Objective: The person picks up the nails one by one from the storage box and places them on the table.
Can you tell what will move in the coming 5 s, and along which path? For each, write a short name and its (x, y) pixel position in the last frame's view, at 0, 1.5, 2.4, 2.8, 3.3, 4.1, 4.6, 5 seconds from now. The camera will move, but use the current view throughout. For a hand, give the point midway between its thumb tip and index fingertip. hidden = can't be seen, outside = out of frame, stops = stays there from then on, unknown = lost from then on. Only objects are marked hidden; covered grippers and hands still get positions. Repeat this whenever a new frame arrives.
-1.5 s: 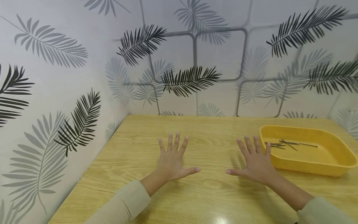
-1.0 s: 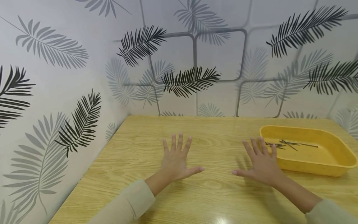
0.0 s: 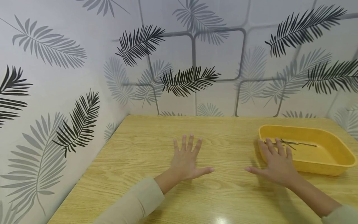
right hand: (247, 149) (281, 149) (305, 144) (319, 145) (326, 145) (326, 146) (318, 152) (318, 153)

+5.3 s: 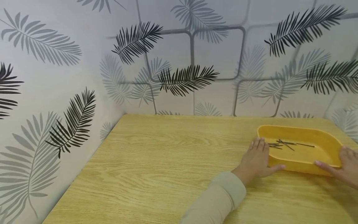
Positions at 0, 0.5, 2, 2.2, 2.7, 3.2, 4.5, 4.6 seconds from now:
yellow plastic storage box: (303, 149) (301, 150) (296, 149) (296, 149) (295, 149) (291, 149) (285, 149) (284, 149)
right hand: (315, 155) (316, 151) (313, 148) (312, 148) (311, 148) (307, 148) (300, 149) unknown

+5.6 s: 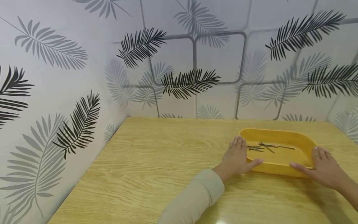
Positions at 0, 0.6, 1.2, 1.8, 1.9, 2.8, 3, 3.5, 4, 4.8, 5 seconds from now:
yellow plastic storage box: (280, 152) (276, 152) (273, 152) (269, 151) (268, 152) (260, 151) (259, 152) (255, 151) (252, 151) (245, 150) (243, 150)
right hand: (296, 151) (291, 151) (288, 151) (284, 150) (284, 150) unknown

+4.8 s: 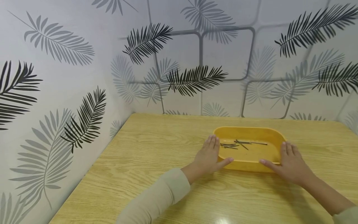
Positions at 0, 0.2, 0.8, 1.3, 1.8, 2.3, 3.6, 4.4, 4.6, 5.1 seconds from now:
yellow plastic storage box: (251, 149) (249, 149) (245, 148) (242, 148) (238, 148) (236, 147) (228, 147) stops

